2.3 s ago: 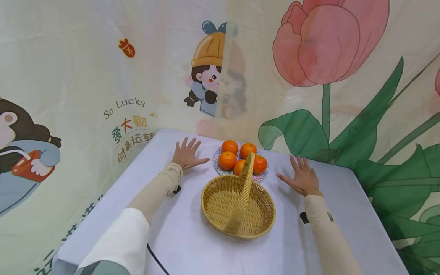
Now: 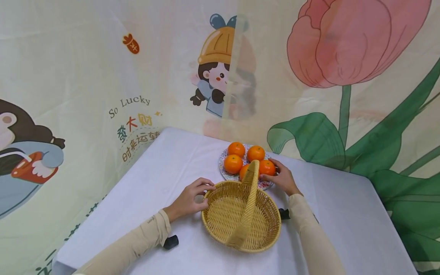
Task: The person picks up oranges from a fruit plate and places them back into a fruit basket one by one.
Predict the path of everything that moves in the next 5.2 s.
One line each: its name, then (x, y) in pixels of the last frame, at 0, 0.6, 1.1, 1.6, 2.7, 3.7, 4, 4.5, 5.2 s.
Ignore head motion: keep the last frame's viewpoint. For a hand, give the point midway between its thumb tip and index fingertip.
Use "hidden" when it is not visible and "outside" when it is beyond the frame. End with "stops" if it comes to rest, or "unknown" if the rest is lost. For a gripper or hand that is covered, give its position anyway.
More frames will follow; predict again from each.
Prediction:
orange: (267, 170) (271, 171) (277, 179) (258, 194) (230, 200) (224, 200) (222, 202) stops
right hand: (264, 166) (270, 167) (277, 176) (257, 192) (227, 198) (219, 200) (216, 202) (215, 202) (219, 199)

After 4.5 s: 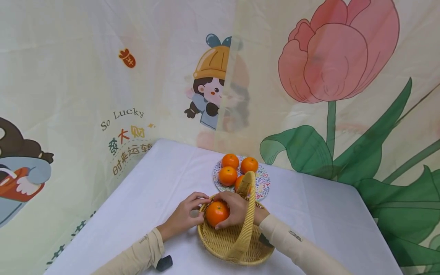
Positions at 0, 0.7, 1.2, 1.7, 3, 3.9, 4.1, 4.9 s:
orange: (250, 166) (250, 166) (250, 166) (250, 166) (250, 166) (250, 169) (254, 168) (269, 181)
right hand: (212, 214) (216, 211) (234, 210) (253, 178) (252, 166) (250, 167) (253, 166) (268, 180)

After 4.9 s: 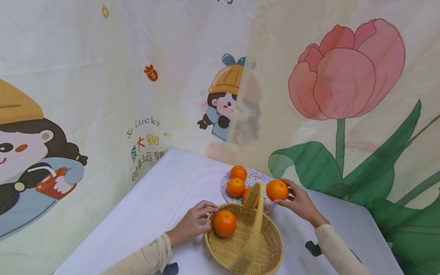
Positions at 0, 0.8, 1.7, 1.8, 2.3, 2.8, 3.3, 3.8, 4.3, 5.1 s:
orange: (277, 191) (261, 218) (248, 226) stops
right hand: (276, 190) (260, 218) (245, 225) (245, 226) (244, 226) (248, 222) (262, 204) (261, 193) (257, 193) (251, 196)

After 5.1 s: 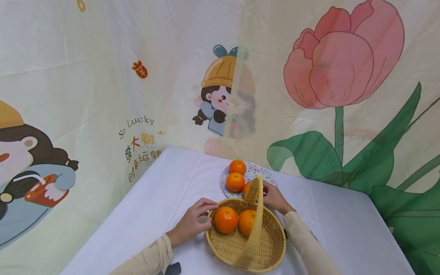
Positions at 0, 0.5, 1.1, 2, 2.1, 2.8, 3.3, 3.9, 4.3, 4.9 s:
orange: (252, 191) (263, 191) (272, 199) (269, 237) (268, 239) (261, 244) stops
right hand: (251, 191) (259, 190) (270, 199) (266, 236) (265, 238) (256, 245) (254, 247) (260, 240) (267, 221) (262, 191)

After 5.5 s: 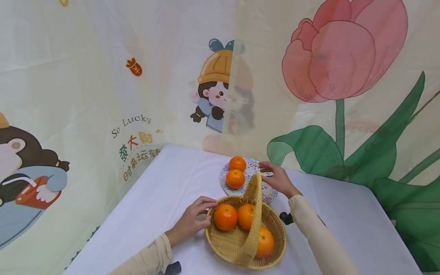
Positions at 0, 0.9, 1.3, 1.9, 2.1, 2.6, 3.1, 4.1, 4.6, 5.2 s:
orange: (237, 165) (237, 165) (237, 165) (237, 166) (238, 165) (249, 162) (263, 172) (279, 213) (273, 217) (250, 224)
right hand: (256, 171) (241, 159) (238, 161) (235, 164) (236, 164) (246, 162) (262, 171) (277, 212) (272, 216) (249, 225)

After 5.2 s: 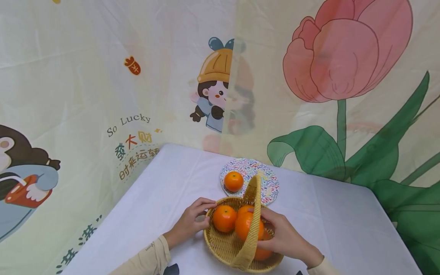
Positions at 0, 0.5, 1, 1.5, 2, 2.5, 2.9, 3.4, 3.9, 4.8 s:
orange: (249, 227) (233, 233) (228, 237) (226, 240) (231, 246) stops
right hand: (247, 228) (231, 233) (226, 237) (221, 242) (222, 248) (227, 243) (249, 220) (262, 188) (253, 179) (240, 178)

